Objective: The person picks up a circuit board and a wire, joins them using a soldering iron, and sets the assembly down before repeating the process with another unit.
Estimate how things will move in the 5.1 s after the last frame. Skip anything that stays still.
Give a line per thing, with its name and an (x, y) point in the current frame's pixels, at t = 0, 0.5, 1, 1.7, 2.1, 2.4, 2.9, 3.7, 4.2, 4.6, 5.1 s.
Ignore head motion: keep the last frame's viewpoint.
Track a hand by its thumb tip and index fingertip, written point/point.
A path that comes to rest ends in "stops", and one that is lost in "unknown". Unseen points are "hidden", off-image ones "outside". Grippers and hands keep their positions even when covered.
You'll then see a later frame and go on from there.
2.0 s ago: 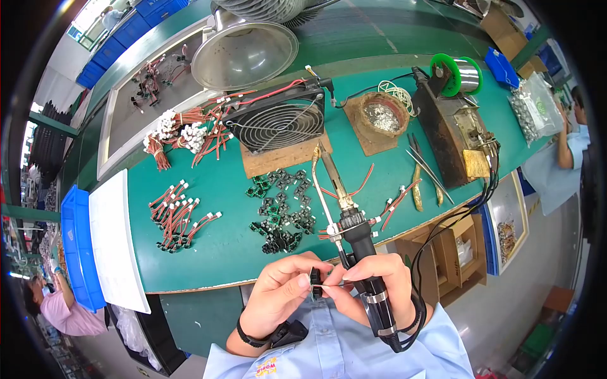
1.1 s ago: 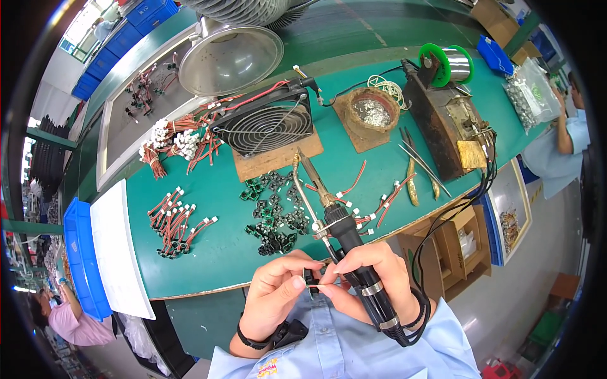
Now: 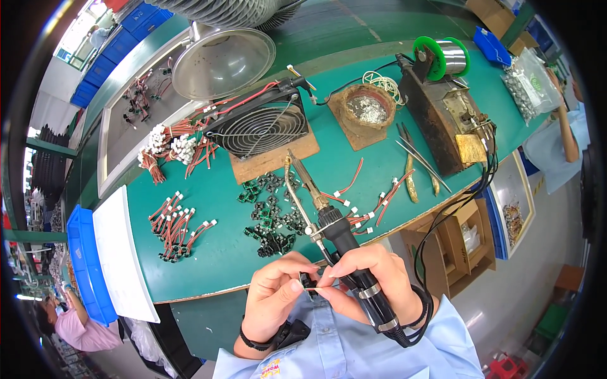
black soldering iron with solder feed tube: (340, 234) (338, 236) (337, 238) (336, 239) (338, 236) (349, 225) (382, 273) (366, 288) stops
small green circuit board: (307, 284) (308, 286) (309, 286) (309, 286) (311, 289) (310, 285) (292, 249) (290, 247) (289, 248) (287, 248) (292, 248)
red and black wire with white plug: (317, 289) (318, 291) (318, 291) (319, 292) (322, 289) (330, 277) (314, 226) (315, 222) stops
left hand: (297, 286)/(312, 269) (298, 287)/(313, 271) (298, 288)/(313, 271) (300, 289)/(315, 273) (304, 292)/(308, 280) (305, 287)/(303, 278) (289, 252)/(283, 249) (291, 252)/(284, 248) (288, 250)/(285, 249) (286, 251)/(283, 248) (291, 254)/(283, 250)
right hand: (319, 290)/(337, 267) (320, 294)/(335, 271) (323, 293)/(334, 274) (324, 292)/(333, 276) (327, 291)/(336, 274) (330, 283)/(340, 260) (367, 305)/(386, 267) (362, 307)/(360, 291) (361, 305)/(361, 290) (360, 308)/(362, 292) (364, 310)/(366, 291)

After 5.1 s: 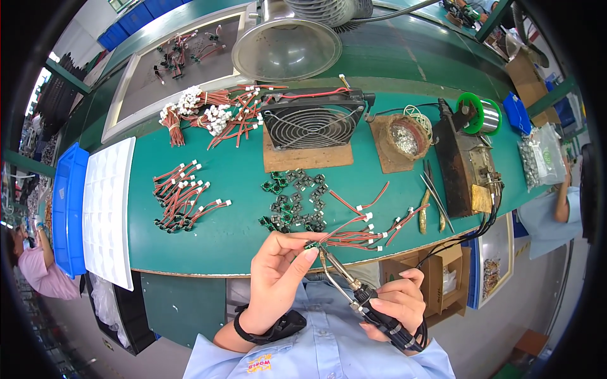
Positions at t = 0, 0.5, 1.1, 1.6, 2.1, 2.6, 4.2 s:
black soldering iron with solder feed tube: (370, 302) (416, 209) (381, 198) (382, 187) (414, 190) (361, 244) (355, 245)
small green circuit board: (313, 247) (299, 261) (258, 252) (264, 259) (301, 272) (324, 285) (314, 278)
red and black wire with white plug: (342, 226) (342, 250) (289, 226) (297, 237) (331, 269) (339, 282) (324, 276)
red and black wire with white plug: (344, 203) (344, 203) (343, 201) (351, 195) (371, 191) hidden (320, 292)
left hand: (311, 254)/(304, 248) (288, 255)/(288, 253) (247, 252)/(244, 247) (258, 260)/(252, 250) (299, 278)/(299, 260) (317, 294)/(322, 281) (302, 270)/(316, 260)
right hand: (360, 321)/(369, 303) (408, 213)/(421, 192) (365, 217)/(369, 203) (364, 211)/(368, 196) (372, 205)/(398, 197) (349, 276)/(355, 265) (326, 295)/(352, 270)

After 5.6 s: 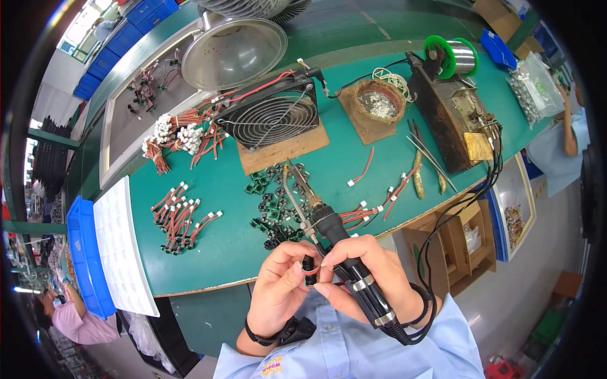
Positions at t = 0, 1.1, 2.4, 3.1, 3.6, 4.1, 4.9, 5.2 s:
black soldering iron with solder feed tube: (333, 230) (332, 229) (384, 269) (369, 286) (370, 285) (372, 285) (371, 288) (395, 277)
small green circuit board: (309, 270) (307, 271) (276, 238) (277, 241) (280, 240) (282, 241) (279, 241) (269, 238)
red and black wire with white plug: (316, 270) (317, 272) (314, 215) (313, 214) (313, 213) (316, 215) (315, 212) (307, 211)
red and black wire with white plug: (315, 285) (316, 284) (287, 226) (283, 225) (285, 226) (287, 227) (284, 225) (275, 225)
left hand: (295, 266)/(310, 255) (295, 272)/(302, 256) (285, 243)/(277, 241) (289, 242)/(278, 242) (290, 242)/(280, 243) (291, 244)/(282, 244) (290, 243)/(280, 244) (277, 241)/(271, 240)
right hand: (317, 288)/(332, 256) (322, 288)/(332, 256) (370, 311)/(392, 265) (366, 306)/(365, 288) (368, 306)/(367, 286) (369, 306)/(369, 287) (366, 312)/(372, 288) (385, 293)/(395, 268)

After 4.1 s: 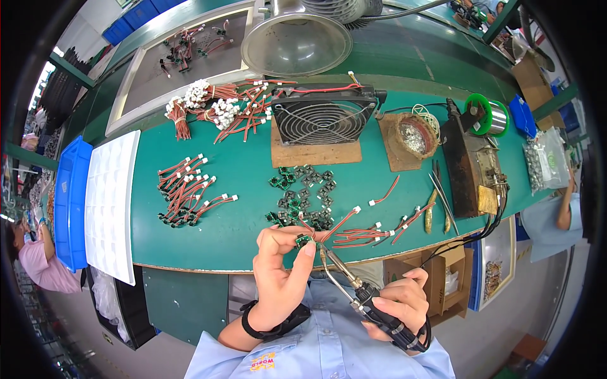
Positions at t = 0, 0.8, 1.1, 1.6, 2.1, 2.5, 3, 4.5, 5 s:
black soldering iron with solder feed tube: (371, 300) (369, 303) (395, 297) (434, 200) (411, 217) (437, 215) (402, 251) (393, 231) (389, 240)
small green circuit board: (303, 242) (302, 241) (295, 235) (279, 240) (197, 219) stops
red and black wire with white plug: (339, 224) (340, 221) (335, 218) (330, 228) (229, 207) stops
red and black wire with white plug: (310, 228) (309, 226) (303, 225) (296, 223) (216, 201) stops
red and black wire with white plug: hidden hidden hidden hidden (396, 234) (400, 215) (361, 284) (353, 274) (352, 282)
small green circuit board: hidden hidden hidden hidden hidden hidden hidden (336, 266) (334, 280)
left hand: (306, 246)/(298, 244) (306, 245)/(297, 244) (297, 240)/(291, 238) (272, 238)/(274, 229) (199, 222)/(190, 213) (300, 258)/(303, 246) (350, 272)/(359, 253) (333, 270)/(335, 255) (325, 275)/(339, 267)
right hand: (361, 320)/(370, 301) (358, 325)/(372, 303) (381, 310)/(399, 289) (421, 216)/(432, 202) (402, 241)/(403, 232) (402, 240)/(421, 235) (364, 296)/(398, 275) (359, 276)/(391, 252) (346, 286)/(381, 267)

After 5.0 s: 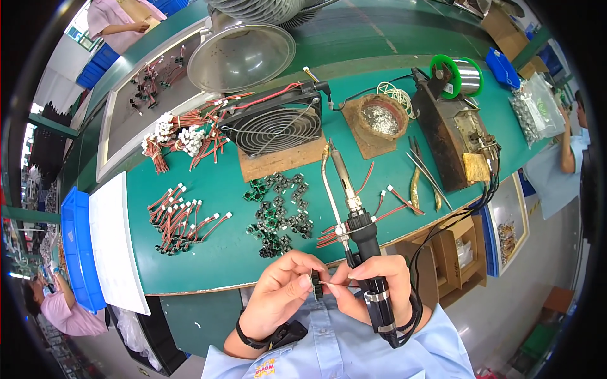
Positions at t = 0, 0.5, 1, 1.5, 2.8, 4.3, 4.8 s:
black soldering iron with solder feed tube: (364, 235) (360, 237) (355, 239) (349, 237) stops

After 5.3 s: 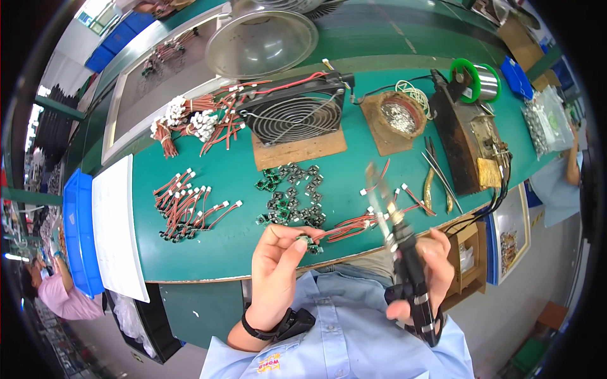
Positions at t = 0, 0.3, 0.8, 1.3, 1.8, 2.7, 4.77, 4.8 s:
black soldering iron with solder feed tube: (407, 254) (370, 290) (366, 290) (367, 289) (394, 247) (427, 175) (371, 237) (372, 236)
red and black wire with white plug: (343, 228) (331, 218) (330, 219) (331, 220) (332, 218) (285, 222) hidden hidden
small green circuit board: (309, 244) (304, 236) (303, 237) (305, 239) (304, 238) (256, 248) hidden hidden
left hand: (305, 243)/(303, 236) (300, 238)/(298, 232) (301, 239)/(297, 234) (304, 241)/(299, 236) (302, 240)/(297, 235) (249, 246)/(247, 242) (337, 277)/(340, 269) (336, 278)/(340, 271)
right hand: (373, 292)/(409, 254) (360, 312)/(372, 291) stops

